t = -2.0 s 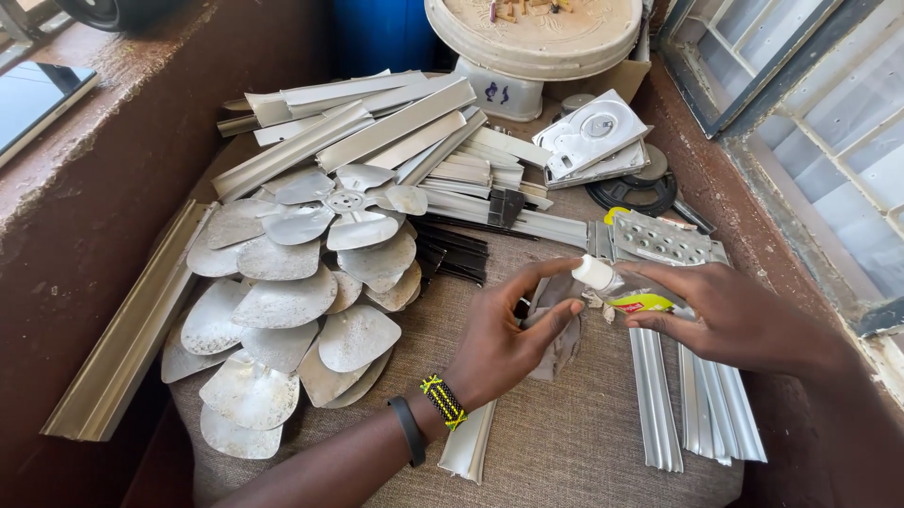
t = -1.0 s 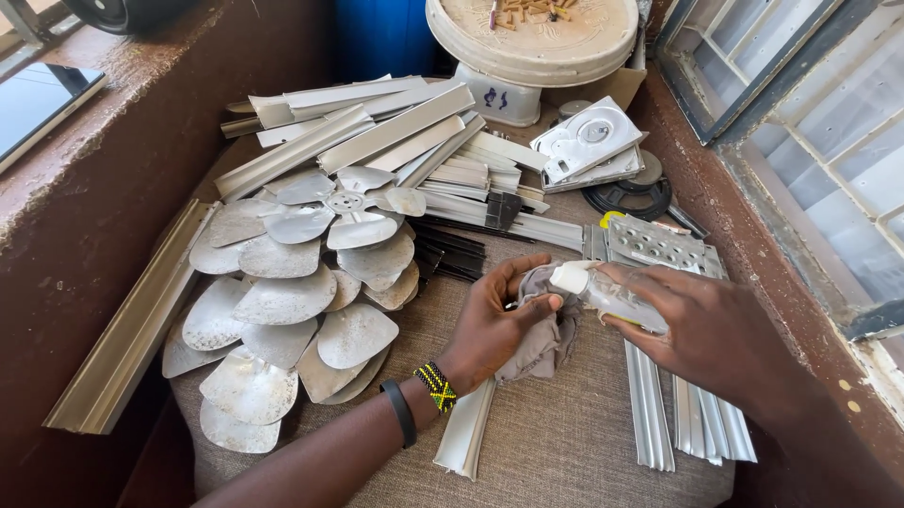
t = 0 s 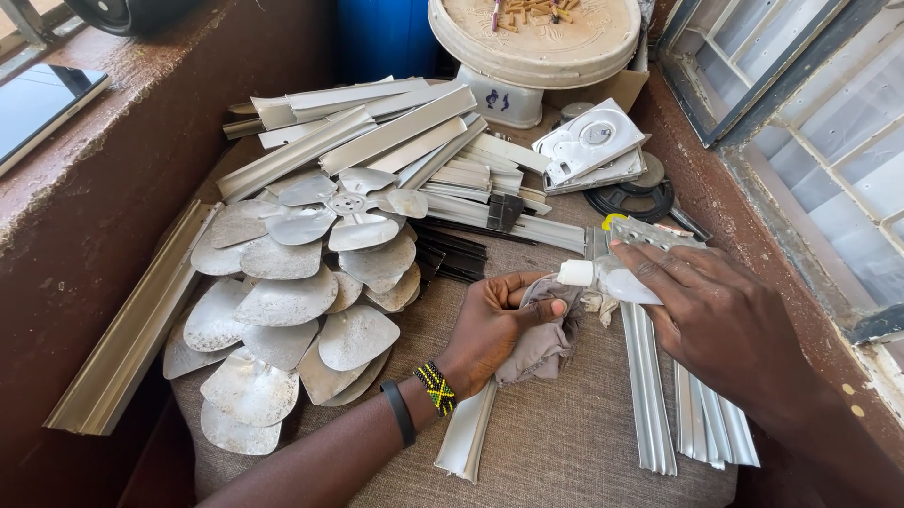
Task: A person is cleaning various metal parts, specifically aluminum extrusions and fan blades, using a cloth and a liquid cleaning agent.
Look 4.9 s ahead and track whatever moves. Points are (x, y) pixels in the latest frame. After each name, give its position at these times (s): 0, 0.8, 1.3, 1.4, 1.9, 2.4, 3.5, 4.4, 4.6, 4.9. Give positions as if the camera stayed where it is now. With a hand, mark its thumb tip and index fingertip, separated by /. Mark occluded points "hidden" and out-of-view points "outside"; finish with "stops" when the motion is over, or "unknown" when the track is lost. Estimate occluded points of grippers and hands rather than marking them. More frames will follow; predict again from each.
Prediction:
clear plastic bottle with green and red label: (626, 282) (636, 269) (639, 268) (639, 269) (639, 266) (640, 269) (602, 169) (583, 164) (586, 171) (588, 178)
left hand: (565, 309)/(565, 283) (566, 311)/(569, 281) (567, 311)/(568, 278) (566, 310)/(567, 278) (565, 309)/(569, 278) (566, 308)/(568, 275) (573, 316)/(572, 284) (578, 316)/(576, 285) stops
right hand: (654, 301)/(615, 242) (685, 272)/(624, 233) (684, 268)/(627, 230) (684, 268)/(629, 229) (696, 268)/(633, 226) (689, 283)/(635, 235) (590, 165)/(616, 95) (569, 168)/(608, 112) (569, 175)/(625, 101) (567, 193)/(623, 106)

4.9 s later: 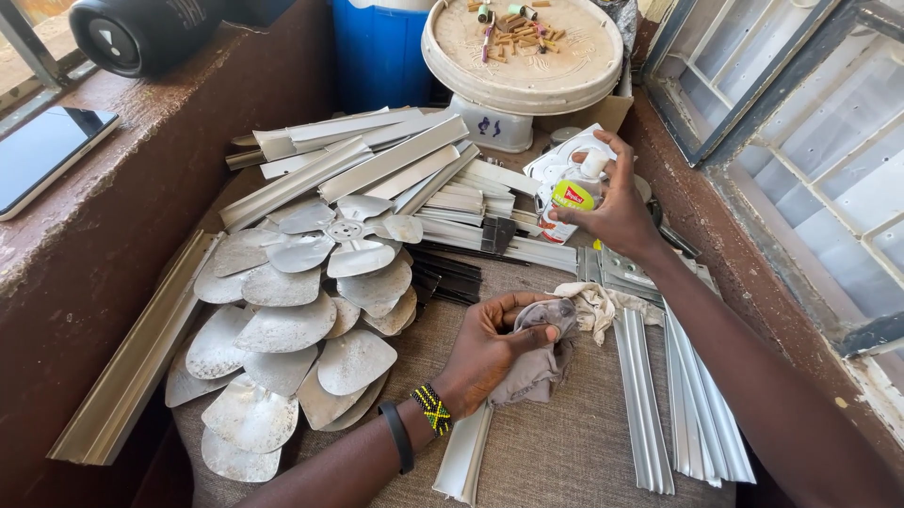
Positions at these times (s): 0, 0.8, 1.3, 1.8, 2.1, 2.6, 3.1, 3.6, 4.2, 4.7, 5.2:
grey cloth: (540, 356) (589, 329) (569, 327) (546, 336) (564, 356) (576, 346) (643, 373) (647, 420) (589, 410) (551, 409) (529, 402)
aluminum extrusion strip: (466, 444) (466, 444) (466, 444) (466, 444) (466, 444) (466, 444) (466, 444) (469, 412) (534, 434) (510, 440) (496, 432)
left hand: (568, 337)/(562, 303) (564, 349)/(545, 285) (544, 317)/(547, 291) (541, 324)/(554, 295) (556, 338)/(566, 312) (564, 331)/(577, 315) (538, 318)/(535, 318) (527, 355)/(498, 323) (516, 309)/(533, 358) (518, 306)/(534, 338) (521, 307)/(561, 322)
right hand: (552, 216)/(601, 134) (611, 306)/(604, 271) (595, 327)/(594, 286) (560, 333)/(583, 273) (577, 333)/(621, 265) (585, 319)/(576, 315) (676, 350)/(661, 329) (651, 399)/(628, 373) (589, 387)/(575, 360) (533, 405)/(536, 369) (506, 407)/(509, 372)

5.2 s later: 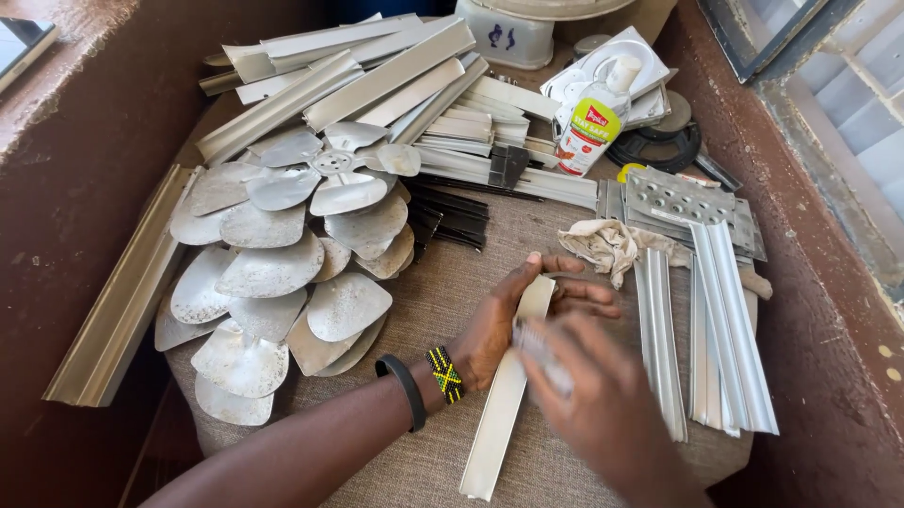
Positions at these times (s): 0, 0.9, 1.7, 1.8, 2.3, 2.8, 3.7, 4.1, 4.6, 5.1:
grey cloth: (544, 358) (524, 459) (484, 495) (518, 470) (498, 447) (487, 477) (581, 288) (569, 297) (551, 351) (539, 411)
left hand: (538, 254)/(584, 271) (541, 250)/(592, 294) (534, 246)/(579, 295) (538, 249)/(582, 299) (537, 248)/(578, 298) (542, 249)/(581, 298) (541, 258)/(561, 295) (530, 252)/(564, 271) (537, 249)/(589, 279) (544, 248)/(592, 280)
right hand: (518, 363)/(523, 326) (513, 448)/(481, 432) (483, 491)/(460, 471) (485, 471)/(467, 440) (485, 436)/(476, 424) (467, 484)/(455, 452) (560, 290)/(576, 259) (545, 300)/(555, 269) (528, 356)/(529, 323) (517, 404)/(506, 378)

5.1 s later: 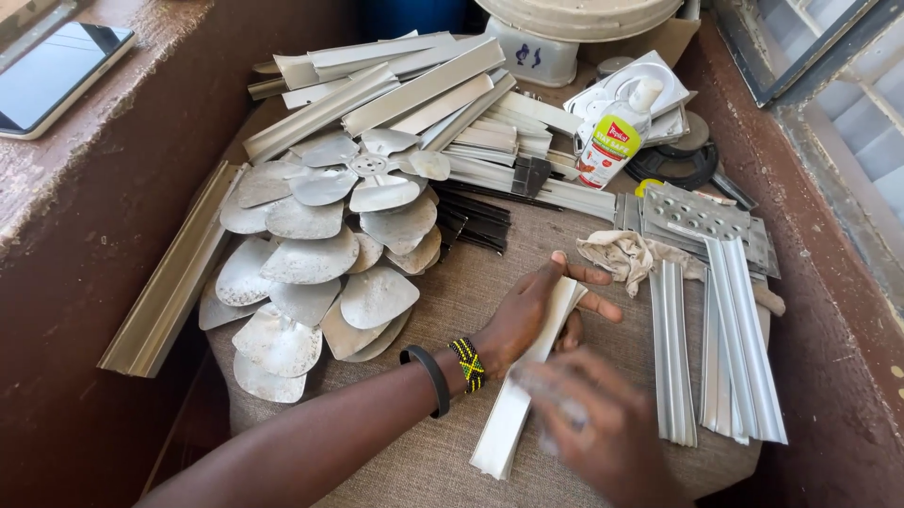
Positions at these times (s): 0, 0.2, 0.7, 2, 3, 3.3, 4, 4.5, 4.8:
grey cloth: (554, 402) (549, 439) (581, 383) (565, 366) (570, 338) (563, 352) (579, 308) (572, 312) (558, 331)
aluminum extrusion strip: (525, 375) (532, 370) (527, 381) (519, 385) (524, 380) (526, 360) (527, 336) (526, 335) (520, 332)
left hand: (563, 250)/(607, 282) (564, 247)/(601, 279) (551, 243)/(573, 283) (538, 243)/(557, 286) (532, 233)/(549, 276) (532, 220)/(539, 258) (538, 209)/(551, 241) stops
right hand: (532, 396)/(523, 370) (531, 432)/(519, 403) (564, 363)/(570, 336) (558, 378)/(539, 338) (552, 326)/(553, 300) (549, 352)/(548, 317) (556, 288)/(554, 264) (554, 294)/(547, 283) (538, 329)/(540, 317)

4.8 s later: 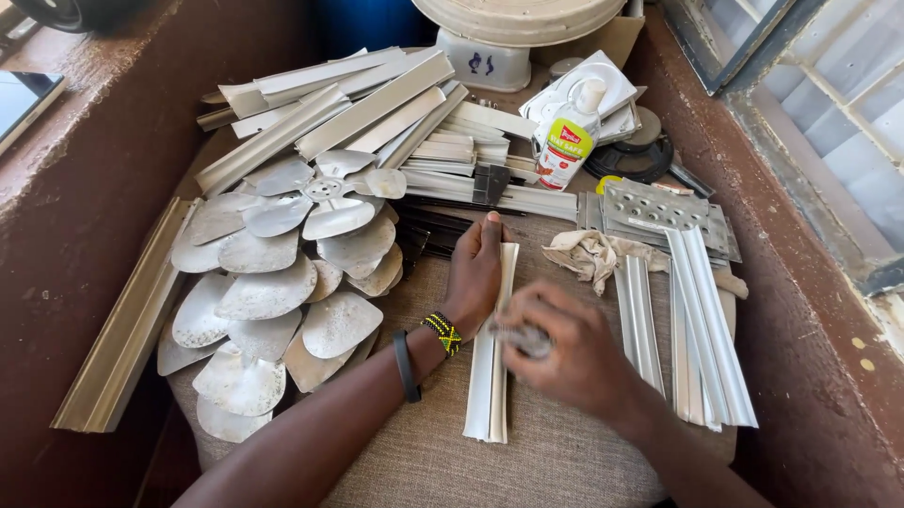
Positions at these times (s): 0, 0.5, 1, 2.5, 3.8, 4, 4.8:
grey cloth: (523, 339) (515, 356) (522, 386) (516, 328) (527, 283) (517, 385) (535, 331)
aluminum extrusion strip: (490, 341) (487, 336) (485, 330) (484, 326) (492, 331) (478, 318) (490, 347)
left hand: (491, 214)/(508, 242) (483, 208)/(498, 239) (468, 206)/(487, 232) (452, 202)/(475, 229) (463, 195)/(487, 225) (452, 188)/(473, 218) (481, 202)/(507, 234)
right hand: (503, 338)/(503, 326) (480, 373)/(494, 346) (495, 398)/(488, 387) (500, 340)/(492, 337) (500, 278)/(493, 270) (495, 409)/(477, 408) (507, 325)/(504, 300)

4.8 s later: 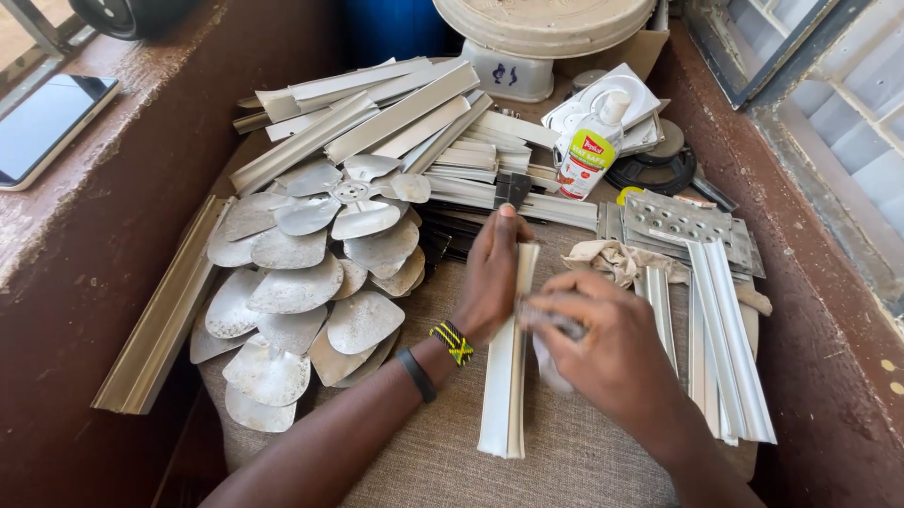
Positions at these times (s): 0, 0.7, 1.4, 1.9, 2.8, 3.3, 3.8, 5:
grey cloth: (552, 336) (558, 346) (539, 317) (539, 282) (570, 428) (546, 375) (531, 347) (527, 357)
aluminum extrusion strip: (507, 350) (519, 288) (520, 304) (521, 307) (526, 304) (527, 309) (523, 303) (521, 303)
left hand: (503, 208)/(527, 240) (531, 218)/(534, 189) (510, 229)/(523, 201) (510, 230)/(523, 200) (516, 227)/(535, 205) (519, 231)/(536, 209) (511, 227)/(527, 207) (507, 228)/(521, 211)
right hand: (524, 329)/(522, 304) (533, 332)/(524, 294) (523, 318)/(522, 299) (535, 294)/(524, 284) (526, 419)/(519, 411) (526, 373)/(523, 371) (518, 363)/(517, 354) (521, 368)/(519, 360)

